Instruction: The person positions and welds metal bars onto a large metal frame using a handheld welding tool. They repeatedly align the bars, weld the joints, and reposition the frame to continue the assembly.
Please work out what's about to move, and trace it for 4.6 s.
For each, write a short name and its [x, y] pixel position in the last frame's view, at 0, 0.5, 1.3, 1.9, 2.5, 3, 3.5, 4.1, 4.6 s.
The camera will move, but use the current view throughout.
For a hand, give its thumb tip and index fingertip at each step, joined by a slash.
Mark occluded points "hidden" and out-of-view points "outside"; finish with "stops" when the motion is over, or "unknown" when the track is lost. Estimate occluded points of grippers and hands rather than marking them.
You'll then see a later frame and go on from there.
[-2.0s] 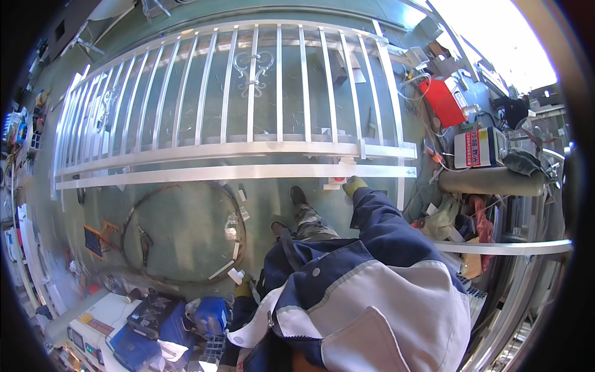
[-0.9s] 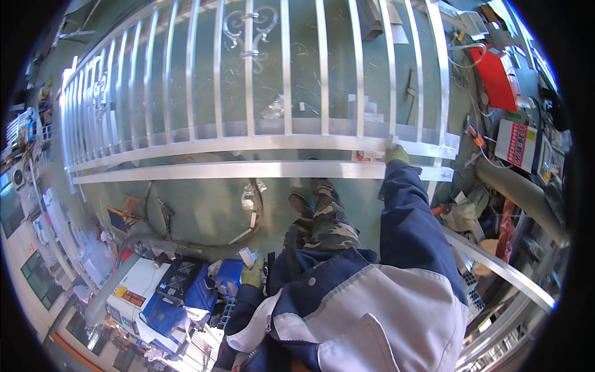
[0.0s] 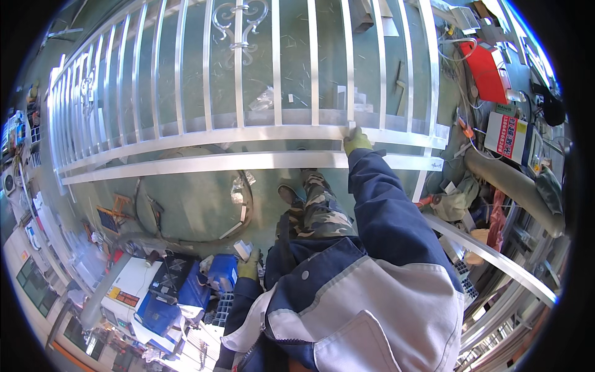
short aluminum tube piece: [248, 248] [234, 241] [191, 242] [179, 240] [123, 233] [143, 146] [147, 137] [148, 143] [152, 143]
short aluminum tube piece: [241, 250] [230, 241] [192, 239] [174, 236] [129, 220] [134, 232] [133, 234] [126, 228] [133, 223]
left hand: [256, 249]/[253, 248] [244, 240]/[243, 239] [202, 238]/[203, 234] [182, 234]/[185, 228] [131, 223]/[141, 218] [149, 238]/[143, 228] [145, 243]/[140, 230] [130, 224]/[137, 229] [135, 220]/[143, 225]
right hand: [346, 137]/[356, 130] [341, 141]/[357, 132] [277, 181]/[285, 176] [211, 197]/[214, 189] [140, 231]/[146, 224] [155, 148]/[165, 145] [157, 144]/[166, 134] [157, 150]/[170, 137] [160, 150]/[178, 134]

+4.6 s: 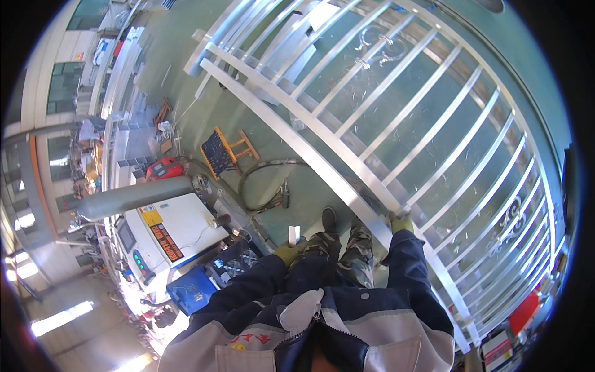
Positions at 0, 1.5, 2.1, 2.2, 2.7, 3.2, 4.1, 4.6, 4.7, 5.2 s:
short aluminum tube piece: [294, 235] [196, 116] [225, 69] [225, 67] [243, 69] [242, 67] [242, 66] [234, 71] [238, 80] [249, 74]
left hand: [307, 242]/[302, 247] [238, 125]/[240, 128] [256, 93]/[254, 95] [257, 92]/[256, 94] [271, 95]/[268, 90] [270, 95]/[265, 90] [271, 94]/[266, 93] [261, 95]/[259, 88] [255, 102]/[253, 93] [241, 116]/[237, 113]
right hand: [389, 212]/[406, 212] [348, 196]/[350, 197] [279, 199]/[286, 202] [272, 194]/[280, 198] [258, 197]/[266, 201] [250, 190]/[259, 194] [244, 186]/[253, 193] [241, 181]/[250, 187] [242, 181]/[251, 186] [263, 186]/[271, 188]

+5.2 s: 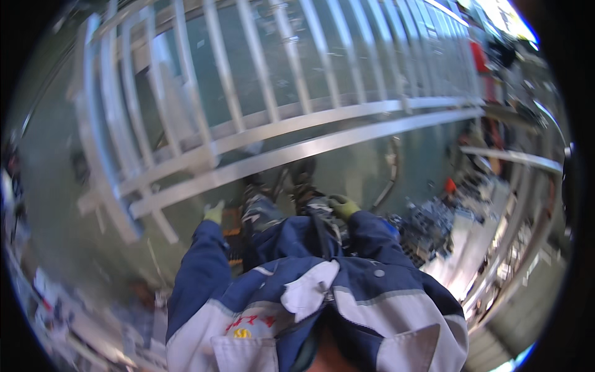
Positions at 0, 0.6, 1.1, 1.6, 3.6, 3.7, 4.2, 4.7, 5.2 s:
long aluminum bar: [383, 129] [383, 129] [382, 124] [409, 131] [379, 70] [375, 69] [353, 61] stops
left hand: [222, 200]/[209, 205] [260, 216]/[247, 220] [260, 215]/[243, 217] [239, 229]/[216, 203] [192, 137]/[180, 118] [192, 136]/[180, 115] [217, 158]/[204, 150] [251, 206]/[248, 207] [218, 191]/[218, 191]
right hand: [328, 200]/[328, 195] [360, 145]/[356, 146] [369, 128]/[359, 127] [372, 150]/[362, 148] [326, 118]/[320, 119] [314, 140]/[308, 141] [339, 170]/[334, 170] [360, 180]/[356, 181] [334, 167]/[332, 165]

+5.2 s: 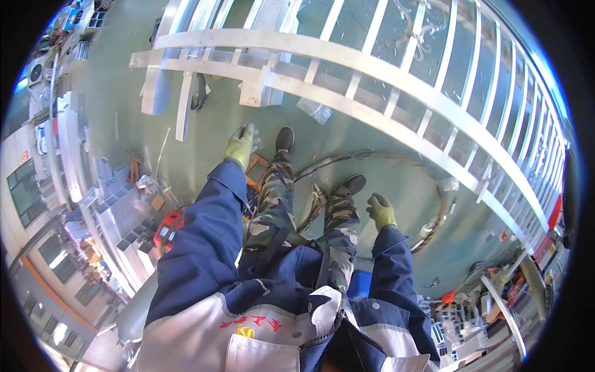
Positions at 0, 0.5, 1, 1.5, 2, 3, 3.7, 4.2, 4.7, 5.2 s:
short aluminum tube piece: [265, 76] [263, 85] [259, 90] [239, 79] [240, 77] [228, 121] [256, 120] [277, 101] stops
handheld welding gun with cable: [317, 198] [317, 198] [317, 198] [317, 206] [315, 204] [466, 317] [413, 184] [363, 138] [351, 133] [348, 134]
left hand: [251, 123]/[253, 125] [271, 85]/[277, 94] [256, 82]/[258, 84] [235, 74]/[241, 72] [236, 70]/[243, 67] [237, 108]/[253, 111] [269, 110]/[278, 109] [285, 95]/[292, 89] stops
right hand: [373, 195]/[373, 192] [308, 137]/[313, 132] [316, 185]/[315, 185] [301, 209]/[302, 209] [307, 200]/[309, 201] [444, 271]/[448, 275] [364, 198]/[370, 190] [328, 152]/[335, 131] [317, 148]/[321, 131] [312, 147]/[322, 128]

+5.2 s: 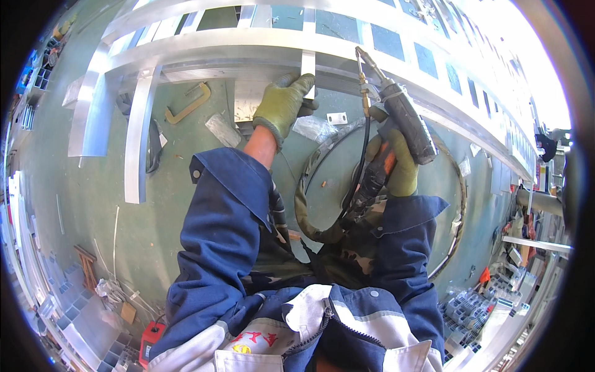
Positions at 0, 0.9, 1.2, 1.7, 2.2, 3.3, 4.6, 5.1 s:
handheld welding gun with cable: [403, 119] [396, 124] [386, 126] [373, 125] [373, 125] [374, 126] [369, 126] [367, 126]
right hand: [394, 131]/[384, 110] [383, 136]/[373, 120] [371, 141]/[360, 125] [359, 142]/[347, 126] [359, 141]/[349, 123] [360, 141]/[353, 122] [357, 139]/[345, 125] [355, 140]/[344, 126]

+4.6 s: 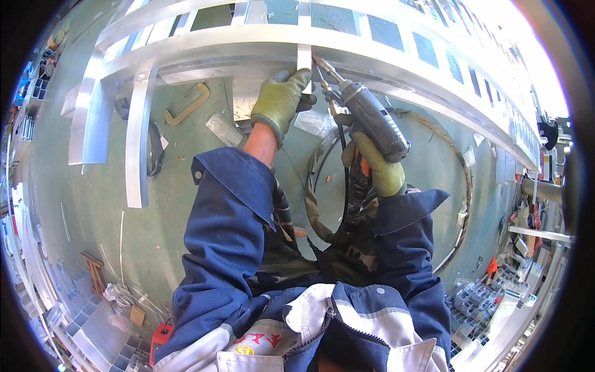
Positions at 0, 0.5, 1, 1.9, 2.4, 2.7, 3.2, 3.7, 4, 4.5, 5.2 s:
handheld welding gun with cable: [371, 119] [369, 119] [373, 123] [370, 122] [393, 130] [398, 132] [397, 132] [395, 132] [397, 133] [396, 133] [465, 124]
right hand: [359, 132]/[347, 119] [357, 134]/[345, 121] [357, 136]/[349, 121] [354, 137]/[345, 121] [378, 140]/[369, 127] [383, 145]/[378, 126] [384, 142]/[372, 131] [384, 142]/[374, 129] [384, 141]/[374, 128] [382, 142]/[373, 127] [455, 134]/[448, 129]

